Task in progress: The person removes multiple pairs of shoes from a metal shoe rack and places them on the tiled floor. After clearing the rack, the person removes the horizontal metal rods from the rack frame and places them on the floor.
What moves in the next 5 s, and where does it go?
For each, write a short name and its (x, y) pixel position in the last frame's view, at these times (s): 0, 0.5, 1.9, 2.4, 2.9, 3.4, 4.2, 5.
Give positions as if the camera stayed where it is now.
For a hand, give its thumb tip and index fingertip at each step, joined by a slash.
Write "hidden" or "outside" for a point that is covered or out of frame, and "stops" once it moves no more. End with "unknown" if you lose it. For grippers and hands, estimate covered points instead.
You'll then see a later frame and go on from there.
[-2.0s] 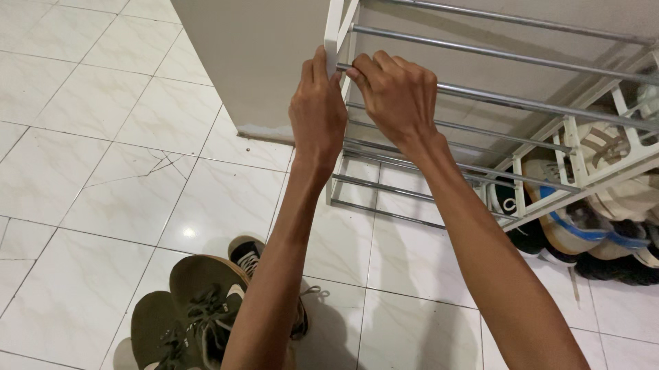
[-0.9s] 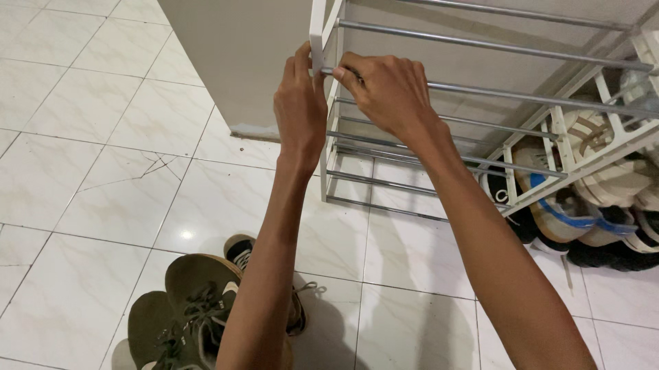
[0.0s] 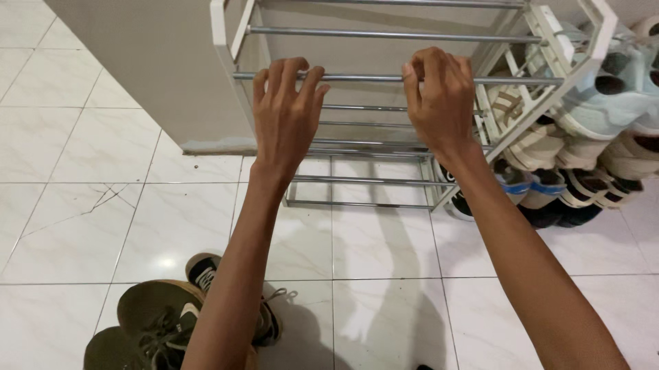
silver metal rod: (399, 78) (391, 82) (375, 82) (371, 82) (369, 84) (369, 85) (371, 87) (366, 89)
left hand: (323, 87)/(317, 76) (453, 93)/(452, 77) (504, 83)/(510, 72) (504, 83)/(504, 76) (496, 85)/(503, 75) (505, 87)/(495, 81) (499, 90)/(500, 77) (487, 92)/(493, 74)
right hand: (406, 66)/(413, 70) (495, 76)/(504, 70) (534, 102)/(572, 60) (535, 101)/(570, 61) (526, 102)/(565, 60) stops

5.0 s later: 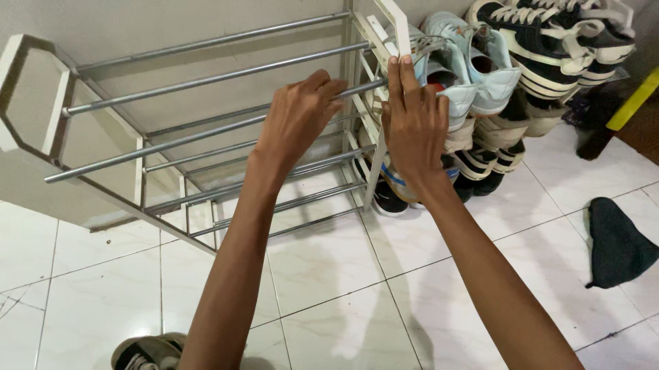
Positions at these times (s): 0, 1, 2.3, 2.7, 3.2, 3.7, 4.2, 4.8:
silver metal rod: (221, 128) (234, 133) (236, 160) (283, 175) (318, 186) (381, 200) (425, 222) (454, 233)
left hand: (343, 104)/(342, 86) (349, 107)/(344, 93) (320, 140)/(316, 126) (282, 181)/(283, 171) (320, 190)/(322, 183) (384, 205)/(386, 199) (404, 233)/(407, 225) (432, 247)/(433, 239)
right hand: (386, 104)/(396, 62) (391, 104)/(402, 60) (344, 128)/(333, 115) (377, 155)/(372, 146) (382, 175)/(377, 159) (427, 198)/(413, 181) (455, 225)/(447, 215) (454, 241)/(451, 238)

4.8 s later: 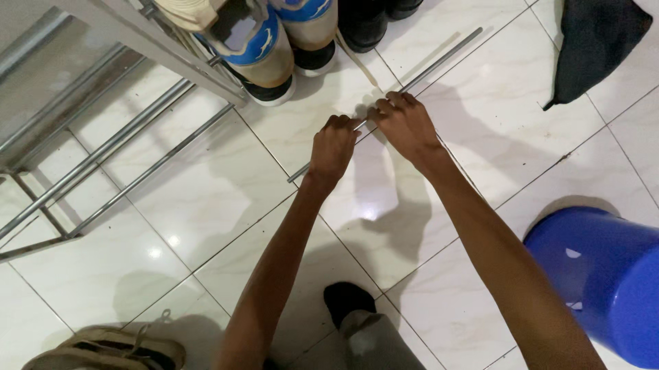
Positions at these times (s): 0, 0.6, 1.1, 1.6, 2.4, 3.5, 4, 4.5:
silver metal rod: (385, 105) (409, 105) (409, 103) (412, 100) (427, 112) stops
silver metal rod: (21, 49) (21, 49) (21, 49) (21, 49) (21, 49) (21, 49) (97, 100) (97, 100)
left hand: (359, 135)/(358, 123) (364, 138)/(366, 131) (360, 149)/(360, 141) (361, 152)/(358, 140) (271, 140)/(264, 129) outside outside outside
right hand: (384, 117)/(379, 114) (405, 115)/(401, 110) (402, 121)/(393, 112) (397, 119)/(391, 113) (306, 129)/(296, 121) outside outside outside

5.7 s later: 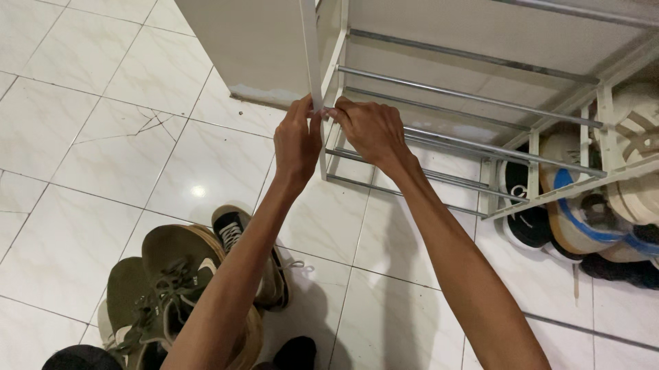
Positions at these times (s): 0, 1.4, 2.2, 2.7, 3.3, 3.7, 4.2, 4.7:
silver metal rod: (465, 144) (468, 142) (465, 142) (466, 144) (463, 142) (473, 139) (445, 128) (438, 123)
left hand: (320, 110)/(314, 94) (319, 118)/(312, 99) (315, 118)/(309, 98) (315, 118)/(310, 104) (296, 108)/(297, 101) (369, 117)/(373, 111) (458, 134)/(459, 124) (556, 152)/(563, 142)
right hand: (330, 110)/(337, 122) (328, 116)/(323, 97) (329, 115)/(320, 105) (330, 120)/(321, 106) (326, 127)/(326, 94) (385, 117)/(394, 117) (514, 152)/(517, 137) outside

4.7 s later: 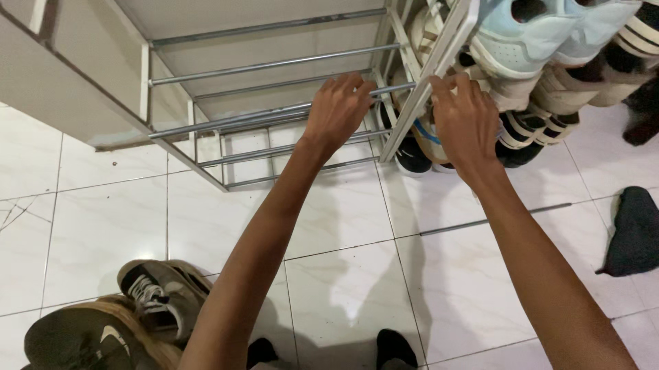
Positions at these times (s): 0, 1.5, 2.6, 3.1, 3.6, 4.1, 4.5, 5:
silver metal rod: (283, 110) (277, 121) (276, 118) (240, 131) (269, 145) (330, 150) (429, 166) (477, 189)
left hand: (367, 100)/(368, 90) (381, 101)/(383, 90) (384, 98)/(386, 91) (339, 107)/(339, 100) (370, 121)/(371, 110) (425, 154)/(428, 138) (442, 179)/(443, 168) (487, 199)/(483, 189)
right hand: (438, 98)/(434, 79) (413, 83)/(437, 85) (416, 86)/(437, 90) (425, 88)/(447, 88) (394, 122)/(401, 102) (458, 144)/(454, 135) (558, 187)/(561, 174) (534, 207)/(527, 188)

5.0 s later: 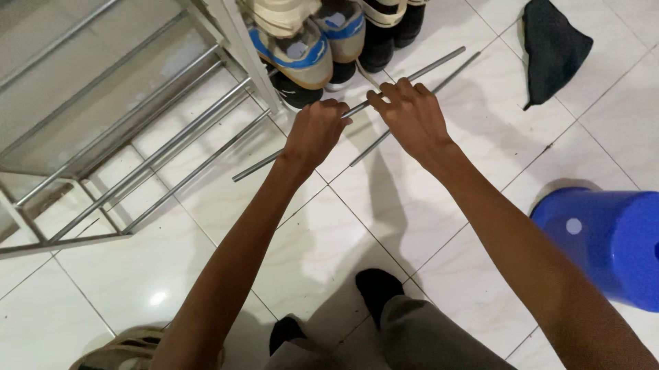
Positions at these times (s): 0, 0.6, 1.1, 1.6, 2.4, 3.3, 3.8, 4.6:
silver metal rod: (350, 113) (386, 111) (395, 112) (401, 116) (415, 105) (410, 117) stops
left hand: (350, 123)/(342, 115) (350, 148)/(346, 139) (359, 154)/(356, 147) (357, 154)/(360, 148) (371, 161)/(373, 143) (333, 133)/(329, 123) (239, 142)/(235, 134) (101, 204)/(95, 199)
right hand: (393, 109)/(376, 93) (401, 115)/(389, 103) (403, 119)/(396, 110) (404, 118)/(399, 111) (401, 121)/(404, 112) (352, 124)/(351, 114) (260, 132)/(258, 122) (138, 190)/(127, 177)

